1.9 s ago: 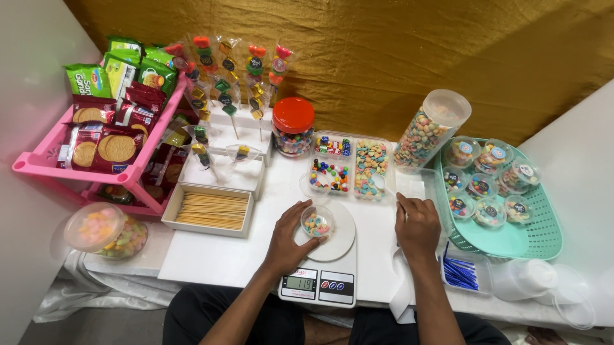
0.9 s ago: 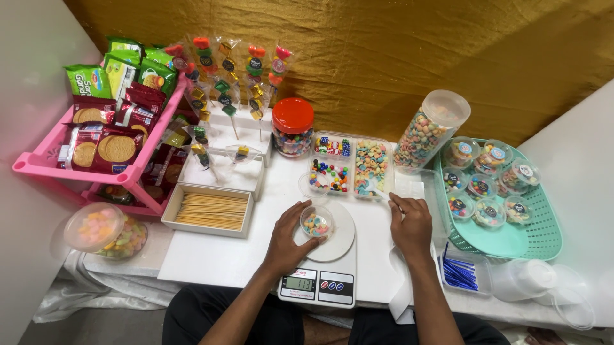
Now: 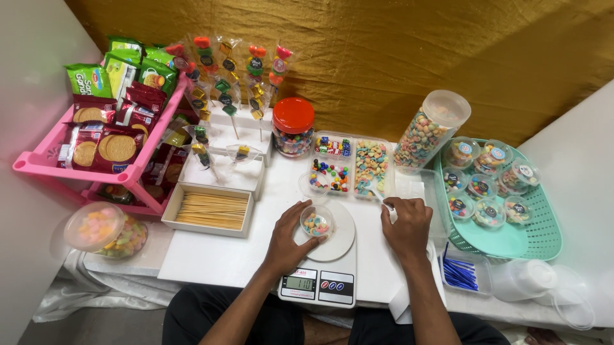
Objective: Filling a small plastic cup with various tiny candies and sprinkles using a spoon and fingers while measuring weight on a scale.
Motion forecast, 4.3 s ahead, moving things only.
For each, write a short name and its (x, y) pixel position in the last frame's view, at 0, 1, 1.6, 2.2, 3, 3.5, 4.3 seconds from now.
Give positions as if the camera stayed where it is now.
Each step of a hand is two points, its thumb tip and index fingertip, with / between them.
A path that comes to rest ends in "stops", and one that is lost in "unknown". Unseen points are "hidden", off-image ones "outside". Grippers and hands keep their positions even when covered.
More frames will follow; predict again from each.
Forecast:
small white plastic spoon: (380, 198) (380, 198) (379, 198) (379, 197) (381, 196) (381, 197) (339, 231)
right hand: (386, 206)/(385, 203) (387, 208)/(386, 208) (386, 208)/(386, 206) (381, 205)/(382, 199) (386, 205)/(385, 200) (388, 211)/(387, 207) (358, 248)/(353, 238)

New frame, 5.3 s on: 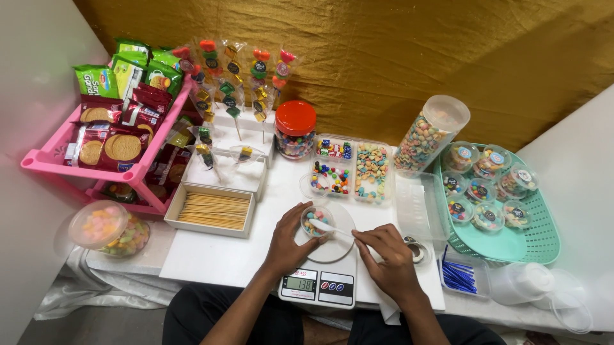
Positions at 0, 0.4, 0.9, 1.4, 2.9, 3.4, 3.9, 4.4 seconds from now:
small white plastic spoon: (335, 229) (335, 226) (346, 222) (390, 194) (380, 198) (376, 198) (374, 198) (372, 195)
right hand: (358, 245)/(355, 233) (357, 241)/(354, 230) (368, 234)/(366, 224) (409, 209)/(406, 200) (388, 205)/(389, 200) (379, 207)/(382, 202) (376, 208)/(379, 202) (375, 205)/(377, 200)

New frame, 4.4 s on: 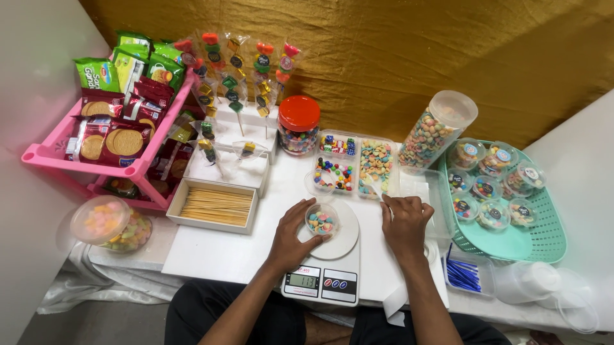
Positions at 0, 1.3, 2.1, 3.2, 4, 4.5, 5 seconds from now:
small white plastic spoon: (378, 192) (379, 192) (389, 192) (347, 219) (341, 229) (343, 225) (345, 224)
right hand: (381, 202)/(383, 197) (384, 203)/(381, 200) (398, 206)/(395, 203) (365, 243)/(364, 235) (364, 250)/(358, 239) (368, 248)/(361, 233) (370, 245)/(362, 231)

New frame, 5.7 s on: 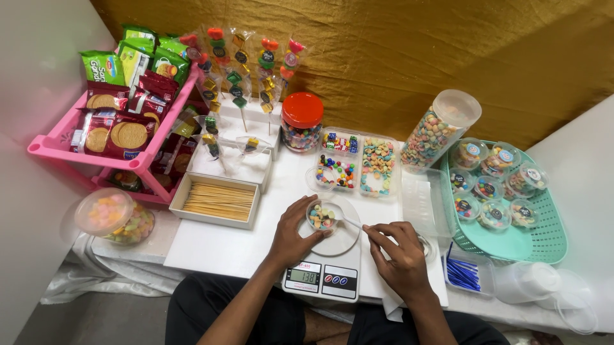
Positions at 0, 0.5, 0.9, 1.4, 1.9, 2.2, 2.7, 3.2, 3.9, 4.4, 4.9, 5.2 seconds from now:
small white plastic spoon: (347, 221) (348, 221) (347, 219) (345, 221) (344, 223) (344, 223) (340, 223) (341, 220) (384, 198) (405, 192) (388, 192) (387, 193)
right hand: (373, 242)/(366, 228) (374, 241)/(368, 229) (373, 238)/(370, 227) (371, 237)/(368, 225) (368, 239)/(363, 226) (369, 239)/(364, 227) (364, 240)/(359, 228) (371, 234)/(368, 224) (410, 215)/(409, 205) (416, 208)/(420, 195) (401, 205)/(397, 192) (399, 204)/(395, 194)

